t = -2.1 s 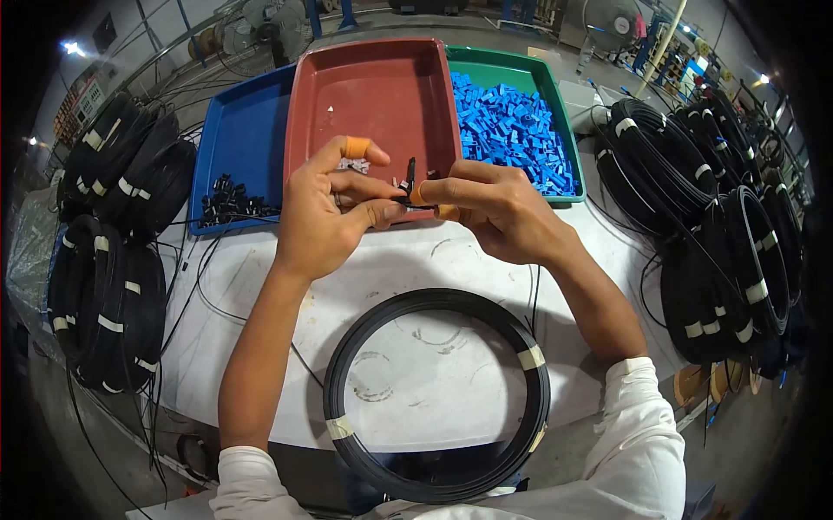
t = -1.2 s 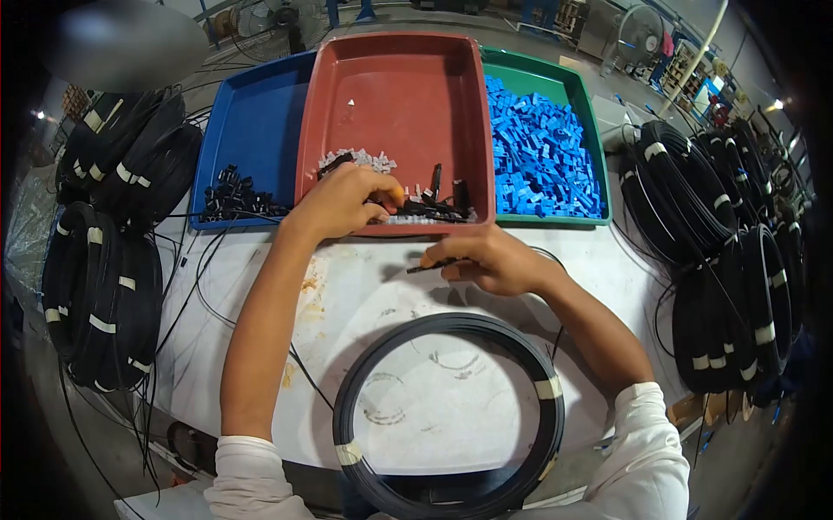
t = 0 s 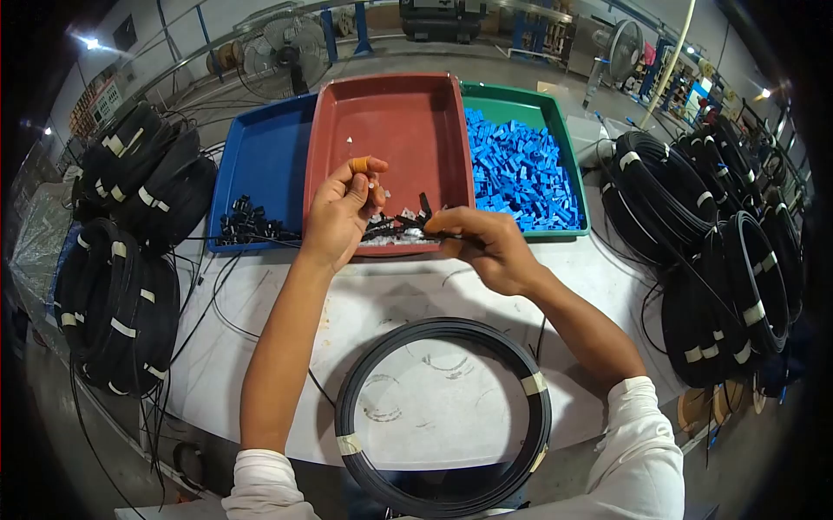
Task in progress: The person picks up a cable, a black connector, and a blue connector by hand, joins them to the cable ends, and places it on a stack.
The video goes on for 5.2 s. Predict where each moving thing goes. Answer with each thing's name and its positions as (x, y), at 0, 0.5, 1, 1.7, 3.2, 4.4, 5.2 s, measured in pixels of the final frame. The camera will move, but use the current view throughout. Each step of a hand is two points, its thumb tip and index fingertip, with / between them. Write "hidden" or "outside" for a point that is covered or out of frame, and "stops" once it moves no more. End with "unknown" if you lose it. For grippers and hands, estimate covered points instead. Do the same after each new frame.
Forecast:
black connector: (436, 235) (445, 224) (450, 218) (443, 223) (443, 236) (395, 300) (400, 298)
left hand: (366, 171)/(384, 167) (383, 183)/(396, 171) (388, 198)/(388, 186) (416, 231)/(405, 220) (405, 221)/(405, 233) (438, 246)/(444, 234) (526, 184)/(528, 177)
right hand: (449, 245)/(431, 224) (455, 237)/(444, 212) (460, 233)/(448, 210) (488, 245)/(457, 219) (468, 246)/(480, 237) (416, 307)/(407, 292) (416, 307)/(408, 291)

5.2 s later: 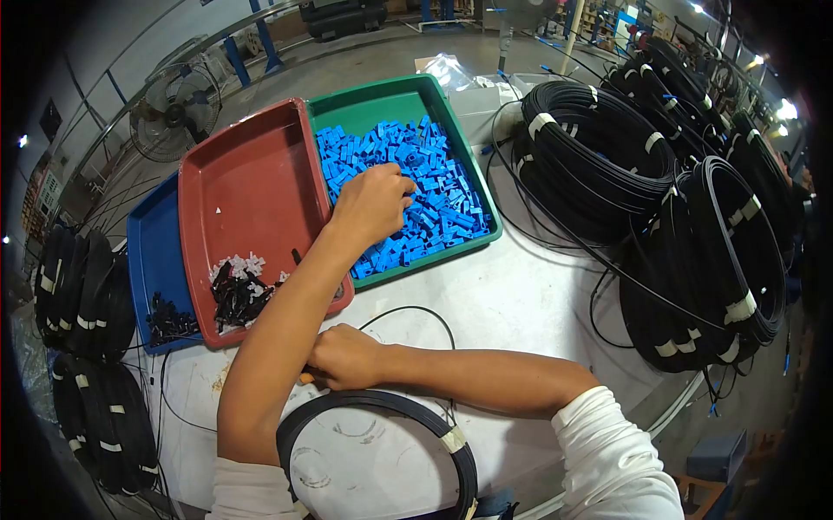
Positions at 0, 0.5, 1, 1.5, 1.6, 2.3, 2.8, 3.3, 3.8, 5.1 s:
black connector: (292, 376) (294, 374) (263, 349) (255, 385) (255, 384) (258, 389) (276, 363) (265, 392) (267, 406) (256, 411)
blue connector housing: hidden hidden (210, 359) (239, 396) (238, 399) (243, 397) (218, 396) (232, 406) (250, 410) (242, 417)
left hand: (404, 201)/(405, 191) (362, 183)/(363, 168) (214, 364)/(208, 347) (242, 398)/(232, 389) (239, 400)/(232, 389) (244, 401)/(240, 387) (224, 405)/(211, 390) (246, 416)/(223, 401) (268, 417)/(238, 410) (252, 417)/(211, 409)
right hand: (311, 381)/(300, 366) (307, 380)/(297, 365) (288, 353)/(258, 336) (294, 381)/(256, 378) (295, 381)/(253, 380) (308, 392)/(256, 388) (289, 371)/(280, 353) (289, 392)/(274, 387) (290, 405)/(273, 402) (283, 397)/(261, 401)

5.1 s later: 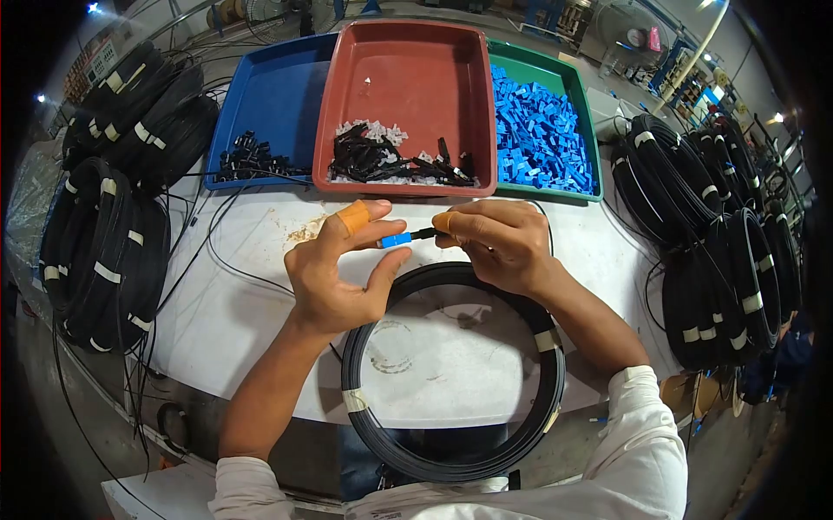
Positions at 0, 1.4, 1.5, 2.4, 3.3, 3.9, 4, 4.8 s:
blue connector housing: (396, 239) (403, 244) (411, 242) (412, 245) hidden hidden hidden hidden
left hand: (403, 246)/(376, 210) (398, 244)/(393, 201) (392, 245)/(393, 214) (396, 248)/(392, 222) (404, 260)/(422, 261) (387, 250)/(393, 238) (388, 251)/(406, 250) (401, 244)/(410, 218)
right hand: (451, 233)/(442, 222) (452, 254)/(447, 244) (447, 253)/(445, 237) (451, 249)/(442, 239) (452, 250)/(444, 237) (451, 250)/(436, 239) (456, 249)/(438, 234) (436, 250)/(432, 228)

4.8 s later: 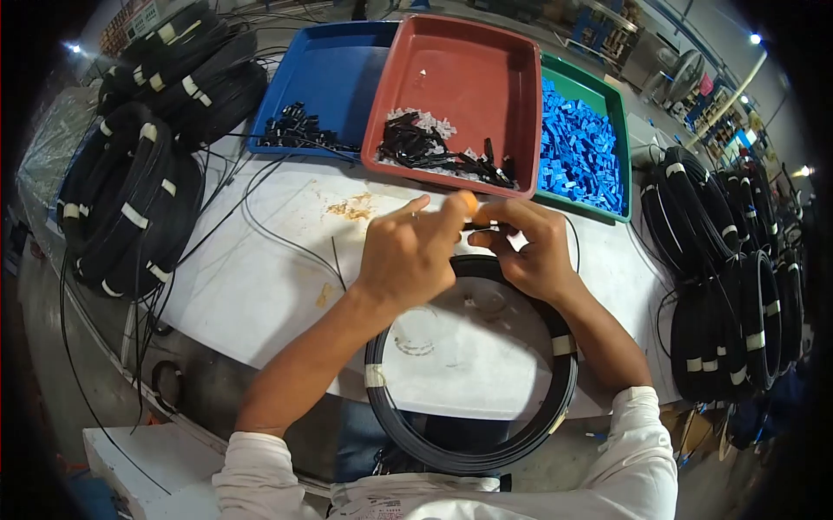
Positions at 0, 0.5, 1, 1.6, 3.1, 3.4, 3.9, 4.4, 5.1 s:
black cable coil with tape bands: (470, 363) (470, 363) (482, 396) (507, 422) (460, 440) (459, 425) (516, 401) hidden (773, 313)
black connector: (470, 226) (385, 272) (331, 332) (314, 403) (344, 336) (382, 286) hidden hidden (764, 316)
blue connector housing: hidden (365, 276) (311, 338) (289, 408) (336, 356) (372, 307) (728, 251) hidden (764, 338)
left hand: (447, 229)/(461, 205) (373, 284)/(372, 248) (338, 350)/(319, 322) (263, 353)/(254, 315) (371, 459)/(335, 393) (385, 429)/(353, 349) (432, 368)/(461, 268) unknown
right hand: (478, 240)/(478, 218) (397, 485)/(387, 419) (460, 488)/(421, 459) (484, 508)/(474, 494) (526, 448)/(572, 407) (549, 380)/(620, 322) (581, 383)/(601, 331) unknown

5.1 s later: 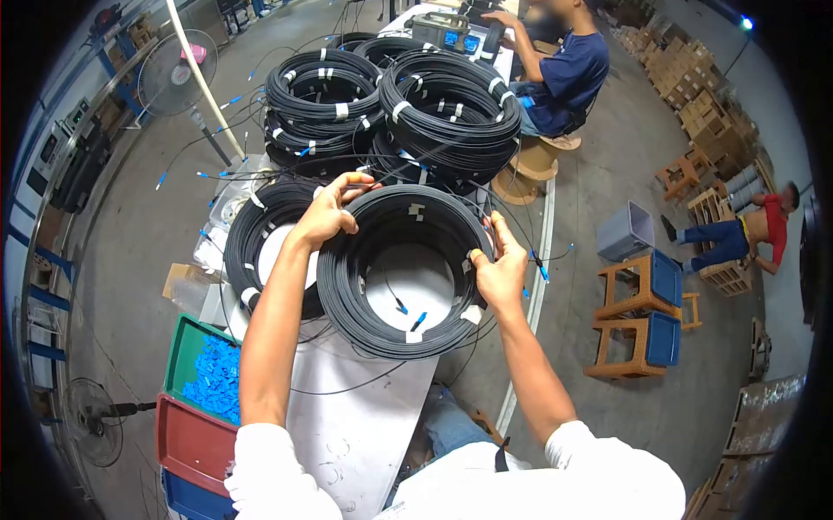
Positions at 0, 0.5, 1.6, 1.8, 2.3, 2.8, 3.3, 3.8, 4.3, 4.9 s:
black cable coil with tape bands: (407, 270) (411, 262) (410, 248) stops
black cable coil with tape bands: outside outside outside outside outside outside outside outside (375, 515) (361, 484)
left hand: (352, 232)/(372, 180) (369, 226)/(389, 173) (275, 307)/(233, 265) (269, 438)/(246, 424) outside outside outside outside outside (335, 456)/(333, 445)
right hand: (475, 251)/(493, 213) (484, 251)/(506, 209) (437, 379)/(462, 340) (318, 463)/(314, 453) outside outside outside outside (394, 495)/(381, 464) (444, 494)/(433, 489)

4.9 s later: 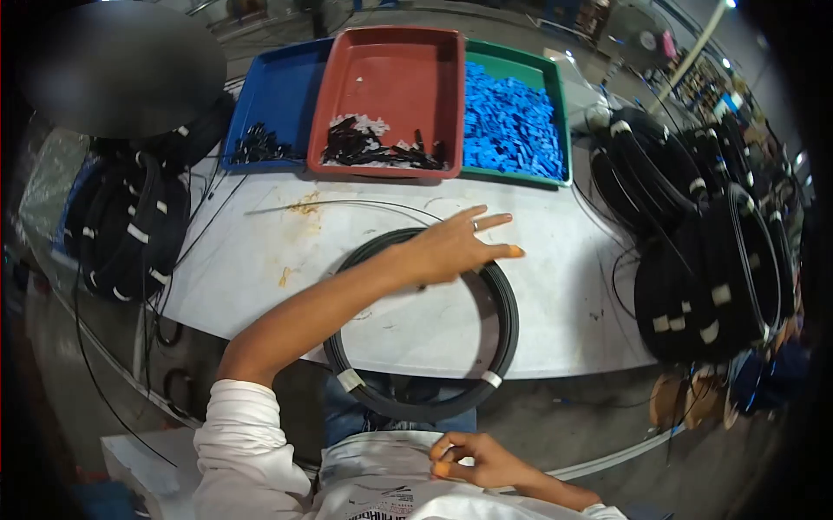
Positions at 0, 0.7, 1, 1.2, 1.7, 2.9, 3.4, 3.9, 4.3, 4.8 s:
black cable coil with tape bands: (420, 322) (400, 331) (405, 339) (402, 344) (404, 339) (412, 345) stops
small black connector boot: hidden hidden hidden hidden hidden hidden hidden hidden (286, 131) (330, 176)
left hand: (470, 268)/(515, 256) (410, 414)/(433, 412) (403, 427)/(425, 422) (380, 430)/(399, 421) (368, 437)/(373, 408) (270, 145)/(270, 136) (263, 136)/(269, 132) (270, 148)/(275, 140) (279, 134)/(282, 119) (320, 188)/(313, 174)
right hand: (438, 468)/(437, 447) (336, 212)/(321, 197) (355, 217)/(344, 207) (370, 216)/(356, 207) (378, 169)/(366, 158) (390, 280)/(371, 248) (373, 163)/(358, 145) (369, 171)/(351, 166) (365, 163)/(367, 156) (356, 180)/(349, 172)

